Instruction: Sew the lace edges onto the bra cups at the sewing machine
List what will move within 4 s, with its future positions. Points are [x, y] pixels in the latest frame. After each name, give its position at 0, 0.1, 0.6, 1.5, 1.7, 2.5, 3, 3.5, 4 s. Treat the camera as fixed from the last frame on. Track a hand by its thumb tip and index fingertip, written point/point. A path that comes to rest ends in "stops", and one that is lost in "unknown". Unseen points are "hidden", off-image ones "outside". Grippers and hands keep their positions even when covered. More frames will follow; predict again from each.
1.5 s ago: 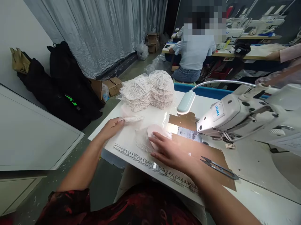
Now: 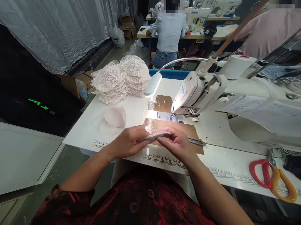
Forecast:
white lace cup panel: [155, 136] [159, 136] [160, 152] [157, 147] [157, 149] [156, 156] [156, 159] [157, 160] [163, 147]
left hand: [148, 140]/[149, 143] [146, 135]/[150, 135] [155, 163]/[164, 136] [140, 134]/[140, 147] [136, 134]/[138, 136] [154, 148]/[155, 147] [155, 150]/[153, 152] [157, 147]/[154, 153] [147, 147]/[150, 145]
right hand: [158, 137]/[157, 138] [160, 138]/[160, 140] [161, 144]/[160, 149] [169, 142]/[170, 146] [166, 146]/[168, 150] [160, 145]/[160, 148] [159, 144]/[160, 148] [159, 146]/[158, 148] [178, 132]/[176, 133]

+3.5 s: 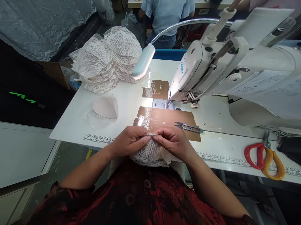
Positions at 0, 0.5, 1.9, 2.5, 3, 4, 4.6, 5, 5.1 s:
white lace cup panel: [151, 152] [157, 138] [156, 133] [148, 130] [156, 131] [146, 147] [151, 145] [128, 100] [150, 101]
left hand: [151, 138]/[148, 144] [140, 139]/[143, 136] [138, 129]/[146, 131] [155, 145]/[156, 129] [131, 147]/[133, 145] [148, 131]/[148, 133] [155, 130]/[152, 134] [132, 92]/[129, 98] [151, 99]/[147, 106]
right hand: [153, 137]/[152, 139] [175, 121]/[172, 122] [172, 123]/[174, 120] [161, 121]/[162, 121] [167, 121]/[167, 122] [150, 134]/[149, 128] [154, 130]/[157, 134] [181, 122]/[178, 123] [181, 120]/[178, 123]

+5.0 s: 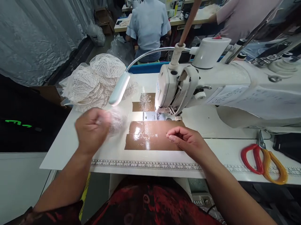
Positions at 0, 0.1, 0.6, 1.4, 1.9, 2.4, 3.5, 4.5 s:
white lace cup panel: [113, 122] [136, 118] [143, 120] [145, 118] [145, 115] [143, 112] [149, 143] [149, 141]
pale pink bra cup with mesh: hidden hidden [140, 120] [141, 116] [141, 112] [139, 110] [145, 146] [147, 143]
left hand: [116, 114]/[113, 120] [137, 117]/[134, 124] [159, 134]/[155, 135] [157, 127]/[159, 123] [157, 122]/[158, 120] [153, 119]/[156, 115] [152, 128]/[155, 123] [146, 119]/[146, 119]
right hand: [168, 136]/[167, 137] [169, 133]/[168, 136] [165, 132]/[160, 132] [164, 128]/[159, 127] [167, 128]/[159, 124] [168, 129]/[161, 126] [164, 133]/[159, 132] [165, 132]/[160, 131]

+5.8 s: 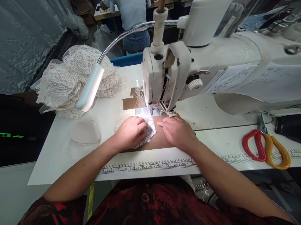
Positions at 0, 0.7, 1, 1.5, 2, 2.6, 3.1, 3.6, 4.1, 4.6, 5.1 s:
white lace cup panel: [142, 130] [139, 127] [139, 126] [139, 126] [135, 124] [135, 126] [136, 125] [138, 122] [135, 112] [133, 109] [133, 108]
pale pink bra cup with mesh: [132, 128] [128, 124] [128, 124] [128, 124] [127, 124] [127, 124] [127, 124] [127, 119] [124, 110] [125, 109] [125, 108]
left hand: [147, 130]/[147, 128] [145, 134]/[153, 132] [148, 135]/[155, 132] [148, 136]/[155, 131] [148, 135]/[155, 128] [145, 131]/[150, 124] [145, 129]/[153, 121] [142, 127]/[151, 119] [142, 118]/[149, 113] [144, 120]/[151, 117] [143, 119]/[151, 114]
right hand: [165, 126]/[159, 127] [164, 133]/[158, 135] [164, 134]/[159, 137] [166, 132]/[159, 135] [164, 134]/[158, 135] [164, 134]/[158, 135] [164, 133]/[158, 134] [162, 132]/[157, 132] [161, 125]/[156, 123] [160, 123]/[153, 120] [161, 123]/[152, 119]

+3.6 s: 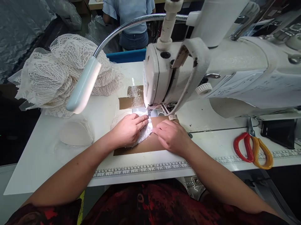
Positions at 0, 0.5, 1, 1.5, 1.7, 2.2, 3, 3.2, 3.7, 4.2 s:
white lace cup panel: [135, 123] [132, 112] [130, 109] [129, 107] [129, 108] [130, 106] [134, 129] [135, 130] [137, 134] [137, 134]
pale pink bra cup with mesh: [123, 119] [120, 109] [122, 108] [121, 107] [121, 107] [121, 107] [130, 129] [131, 130] [134, 134] [134, 134]
left hand: [139, 128]/[148, 120] [139, 118]/[147, 113] [142, 121]/[148, 117] [140, 119]/[148, 114] [140, 119]/[148, 114] [140, 119]/[148, 113] [147, 124]/[149, 119] [148, 124]/[149, 118] [145, 125]/[145, 121] [145, 127]/[149, 121]
right hand: [160, 133]/[154, 133] [158, 126]/[153, 124] [158, 124]/[150, 120] [159, 124]/[150, 120] [159, 124]/[149, 119] [160, 125]/[149, 119] [158, 125]/[149, 122] [156, 126]/[149, 122] [159, 126]/[151, 124] [157, 126]/[152, 126]

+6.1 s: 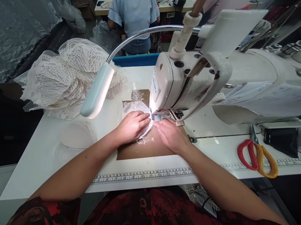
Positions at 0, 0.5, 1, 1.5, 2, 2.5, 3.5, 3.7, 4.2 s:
left hand: [149, 127]/[152, 121] [149, 134]/[153, 128] [148, 131]/[154, 126] [148, 134]/[153, 128] [148, 134]/[151, 130] [146, 133]/[152, 133] [149, 136]/[154, 138] [147, 132]/[153, 131] [149, 130]/[153, 124]
right hand: [160, 128]/[153, 124] [161, 128]/[154, 125] [159, 132]/[152, 129] [162, 132]/[154, 129] [161, 129]/[154, 125] [161, 135]/[153, 134] [157, 131]/[152, 131] [159, 132]/[153, 133] [161, 131]/[154, 129]

